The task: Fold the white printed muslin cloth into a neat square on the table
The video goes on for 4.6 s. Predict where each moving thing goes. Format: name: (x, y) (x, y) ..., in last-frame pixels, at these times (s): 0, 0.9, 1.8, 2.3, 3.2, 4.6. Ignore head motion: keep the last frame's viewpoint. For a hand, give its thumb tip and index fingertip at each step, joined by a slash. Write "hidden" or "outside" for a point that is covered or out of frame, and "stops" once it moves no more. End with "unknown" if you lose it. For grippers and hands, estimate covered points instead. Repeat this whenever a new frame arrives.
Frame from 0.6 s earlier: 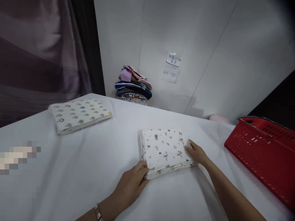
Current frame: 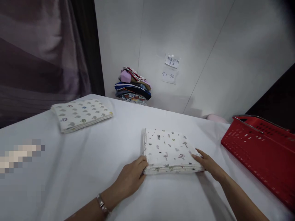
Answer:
white folded muslin cloth with plant print: (171, 150) (175, 155) (176, 158) (177, 159) (176, 158) (180, 157)
left hand: (142, 175)/(149, 168) (147, 162)/(144, 161) (149, 151)/(144, 146) (150, 151)/(145, 151) (149, 147)/(143, 148) (165, 182)/(171, 166)
right hand: (193, 153)/(194, 149) (197, 161)/(197, 155) (199, 164)/(198, 156) (198, 164)/(197, 157) (198, 163)/(198, 157) (203, 162)/(200, 151)

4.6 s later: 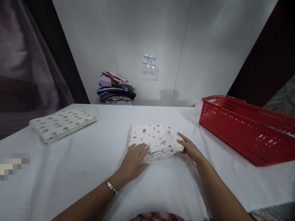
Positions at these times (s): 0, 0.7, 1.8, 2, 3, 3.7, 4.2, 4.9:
white folded muslin cloth with plant print: (154, 140) (152, 141) (153, 140) (154, 140) (153, 154) (152, 154) (151, 155) (150, 155)
left hand: (146, 163)/(150, 149) (163, 150)/(170, 138) (146, 156)/(155, 142) (136, 157)/(145, 143) (125, 128)/(121, 117) (130, 133)/(130, 129) (131, 137)/(132, 135) (131, 137)/(132, 135)
right hand: (177, 140)/(177, 133) (179, 138)/(178, 134) (174, 144)/(174, 138) (174, 144)/(175, 137) (175, 127)/(173, 127) (166, 132)/(167, 128) (159, 134)/(158, 134) (160, 136)/(156, 136)

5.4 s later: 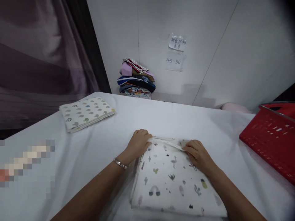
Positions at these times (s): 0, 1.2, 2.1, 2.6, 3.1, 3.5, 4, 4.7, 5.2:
white folded muslin cloth with plant print: (173, 174) (172, 173) (172, 168) (173, 167) (172, 168) (171, 167) (172, 165) (171, 168) (172, 172)
left hand: (150, 142)/(152, 140) (149, 142)/(152, 141) (152, 135)/(149, 137) (153, 135)/(153, 131) (161, 149)/(161, 138) (161, 149)/(161, 138) (162, 150)/(161, 138) (153, 140)/(154, 134) (142, 160)/(138, 166)
right hand: (189, 150)/(182, 150) (189, 150)/(183, 150) (190, 141)/(189, 140) (191, 141)/(189, 139) (186, 144)/(185, 133) (173, 156)/(174, 140) (180, 152)/(184, 140) (176, 165)/(178, 149) (156, 177)/(158, 154)

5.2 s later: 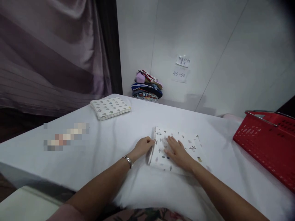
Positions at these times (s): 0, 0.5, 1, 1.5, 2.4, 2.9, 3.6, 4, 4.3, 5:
left hand: (155, 140)/(151, 146) (157, 145)/(152, 149) (155, 147)/(152, 150) (155, 147)/(152, 150) (154, 146)/(151, 150) (154, 145)/(151, 150) (155, 161)/(146, 157) (151, 160)/(146, 160) (153, 143)/(149, 146) (160, 151)/(161, 155)
right hand: (166, 150)/(167, 139) (157, 160)/(155, 147) (164, 140)/(158, 136) (159, 130)/(156, 129) (158, 128)/(158, 128) (157, 128)/(156, 128) (157, 128)/(156, 127) (157, 127)/(156, 128) (156, 126)/(156, 128) (158, 135)/(158, 127)

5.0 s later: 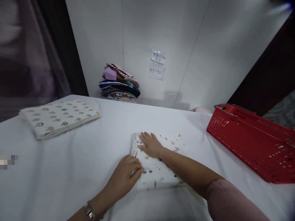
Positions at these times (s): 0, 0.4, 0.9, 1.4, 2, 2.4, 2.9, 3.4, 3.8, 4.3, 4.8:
white folded muslin cloth with plant print: (160, 158) (160, 158) (160, 158) (162, 159) (163, 157) (153, 150) (147, 144) stops
left hand: (143, 169)/(144, 172) (142, 168)/(143, 172) (141, 167)/(143, 173) (145, 175)/(145, 170) (132, 163)/(142, 158) (123, 140)/(119, 138) (129, 132)/(123, 126) (136, 141)/(134, 136) (133, 141)/(133, 136) (134, 140)/(134, 136) (133, 141)/(135, 138)
right hand: (138, 146)/(138, 135) (138, 147)/(137, 136) (147, 146)/(147, 135) (165, 139)/(165, 133) (170, 140)/(173, 139) (171, 144)/(177, 150) (166, 155)/(171, 161) (163, 128)/(161, 130) (156, 123)/(157, 124) (159, 124)/(159, 123) (149, 132)/(152, 125)

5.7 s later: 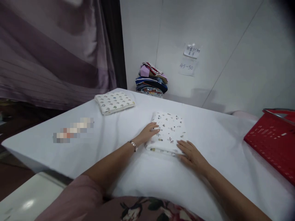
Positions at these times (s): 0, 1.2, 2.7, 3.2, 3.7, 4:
white folded muslin cloth with plant print: (167, 133) (168, 133) (162, 136) (166, 146) stops
left hand: (159, 131)/(159, 127) (152, 135)/(147, 128) (149, 128)/(146, 126) (151, 129)/(148, 126) (148, 130)/(146, 126) (144, 140)/(139, 131)
right hand: (180, 157)/(176, 146) (185, 159)/(176, 146) (179, 125)/(180, 122) (190, 141)/(189, 140) (190, 140)/(188, 138) (190, 139)/(188, 138)

